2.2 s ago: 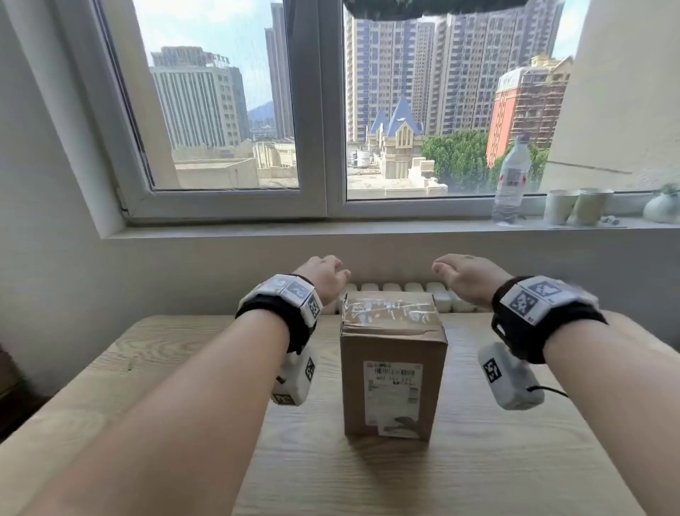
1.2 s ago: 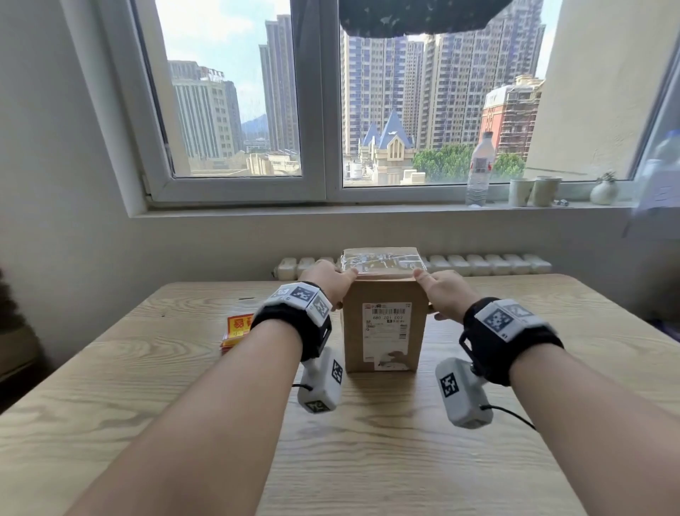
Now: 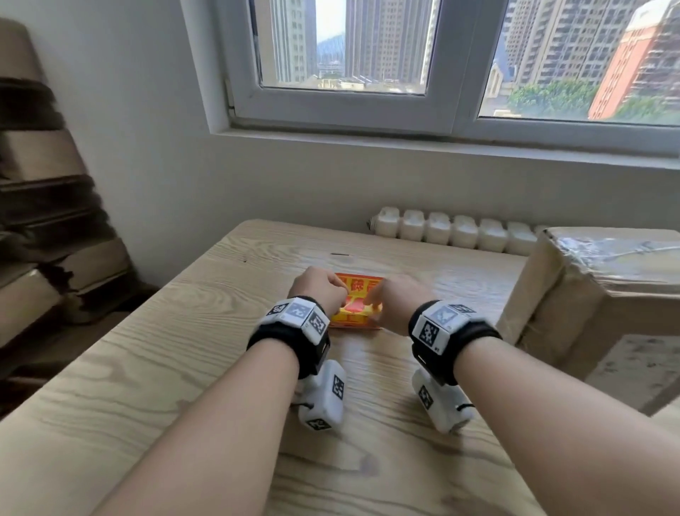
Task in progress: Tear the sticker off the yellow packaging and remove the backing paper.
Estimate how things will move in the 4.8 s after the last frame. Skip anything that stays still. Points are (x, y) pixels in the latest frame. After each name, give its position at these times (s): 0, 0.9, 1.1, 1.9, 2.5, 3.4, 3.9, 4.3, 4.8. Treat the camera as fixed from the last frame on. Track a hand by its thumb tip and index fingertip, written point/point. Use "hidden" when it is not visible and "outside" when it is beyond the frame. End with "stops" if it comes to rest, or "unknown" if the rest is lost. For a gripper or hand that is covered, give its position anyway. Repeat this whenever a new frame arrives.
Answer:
yellow and red sticker: (357, 299) (419, 260) (455, 231) (546, 291) (533, 314) (510, 337) (495, 342) (516, 346) (504, 305)
left hand: (341, 293)/(352, 299) (377, 253)/(383, 280) (390, 244)/(401, 259) (542, 247)/(551, 249) (535, 273)/(546, 269) (497, 295)/(518, 297) (509, 269)/(504, 282) (511, 295)/(505, 293) (454, 305)/(455, 308)
right hand: (367, 315)/(364, 303) (475, 256)/(443, 260) (481, 257)/(463, 252) (545, 255)/(526, 243) (549, 257)/(524, 268) (537, 277)/(525, 292) (526, 281)/(511, 289) (507, 295)/(504, 295) (522, 298)/(528, 305)

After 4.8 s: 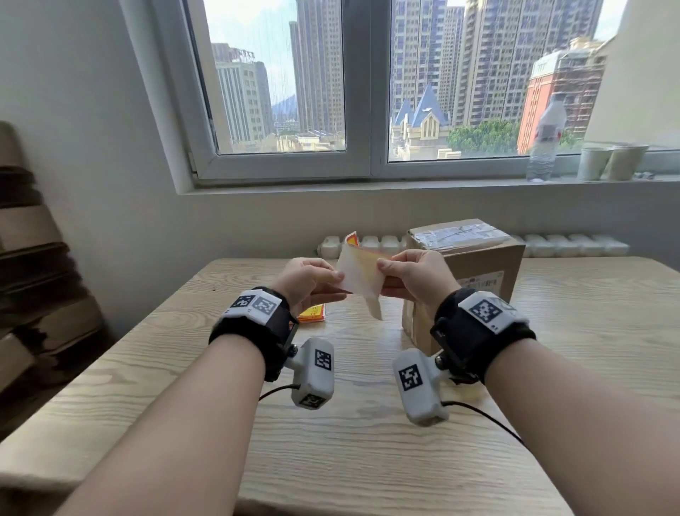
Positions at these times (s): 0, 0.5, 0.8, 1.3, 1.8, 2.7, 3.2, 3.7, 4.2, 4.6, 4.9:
yellow and red sticker: (368, 271) (368, 263) (366, 262) (362, 254) (362, 262) (346, 310) (354, 304) (340, 306) (336, 295) (344, 248) (364, 242)
white backing paper: (357, 272) (350, 262) (342, 262) (348, 252) (350, 261) (331, 291) (328, 294) (297, 305) (287, 334) (306, 351) (306, 351)
left hand: (342, 277)/(338, 276) (361, 279)/(359, 275) (343, 274)/(341, 274) (354, 265)/(347, 268) (349, 281)/(348, 284) (335, 286)/(329, 284) (324, 273)/(322, 284) (285, 292)/(281, 306) (273, 325)/(274, 329) (316, 206)/(308, 237) (333, 227)/(329, 214)
right hand: (378, 267)/(381, 270) (373, 263)/(370, 272) (372, 258)/(364, 277) (347, 276)/(355, 290) (357, 289)/(355, 296) (356, 271)/(344, 298) (360, 289)/(364, 292) (350, 293)/(359, 292) (344, 281)/(347, 284) (345, 232)/(348, 237) (354, 244)/(373, 232)

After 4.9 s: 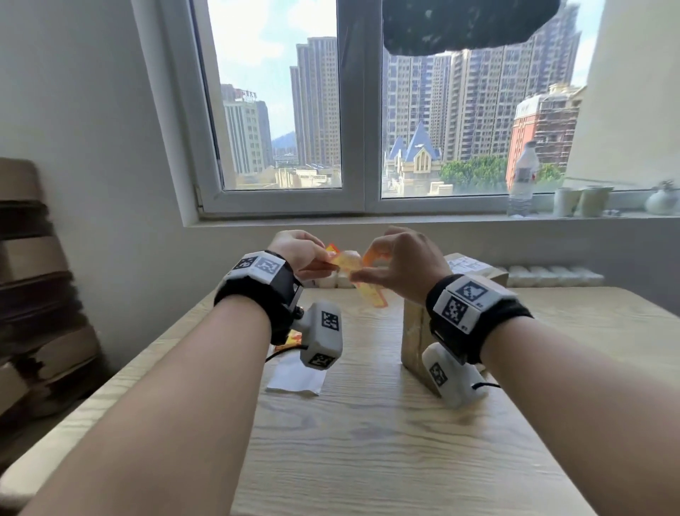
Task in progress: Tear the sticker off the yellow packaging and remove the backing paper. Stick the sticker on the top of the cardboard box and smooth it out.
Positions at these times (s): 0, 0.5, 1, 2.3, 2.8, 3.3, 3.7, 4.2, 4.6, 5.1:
brown cardboard box: (436, 325) (453, 322) (429, 325) (429, 325) (429, 325) (429, 325) (429, 325) (429, 324) (424, 313) (420, 290)
yellow and red sticker: (357, 275) (392, 250) (423, 249) (429, 265) (429, 274) (422, 272) (424, 272) (421, 274) (424, 267) (420, 253)
left hand: (330, 261)/(327, 250) (376, 253)/(373, 236) (407, 263)/(407, 236) (420, 274)/(421, 259) (425, 283)/(429, 260) (423, 284)/(400, 271) (426, 283)/(419, 257) (418, 276)/(399, 264) (398, 271)/(399, 276) (397, 255)/(395, 260)
right hand: (348, 276)/(365, 266) (463, 272)/(472, 268) (457, 233)/(458, 239) (450, 269)/(445, 268) (434, 269)/(433, 254) (443, 261)/(442, 259) (442, 261)/(436, 258) (445, 263)/(444, 256) (455, 265)/(445, 280) (451, 251)/(437, 263)

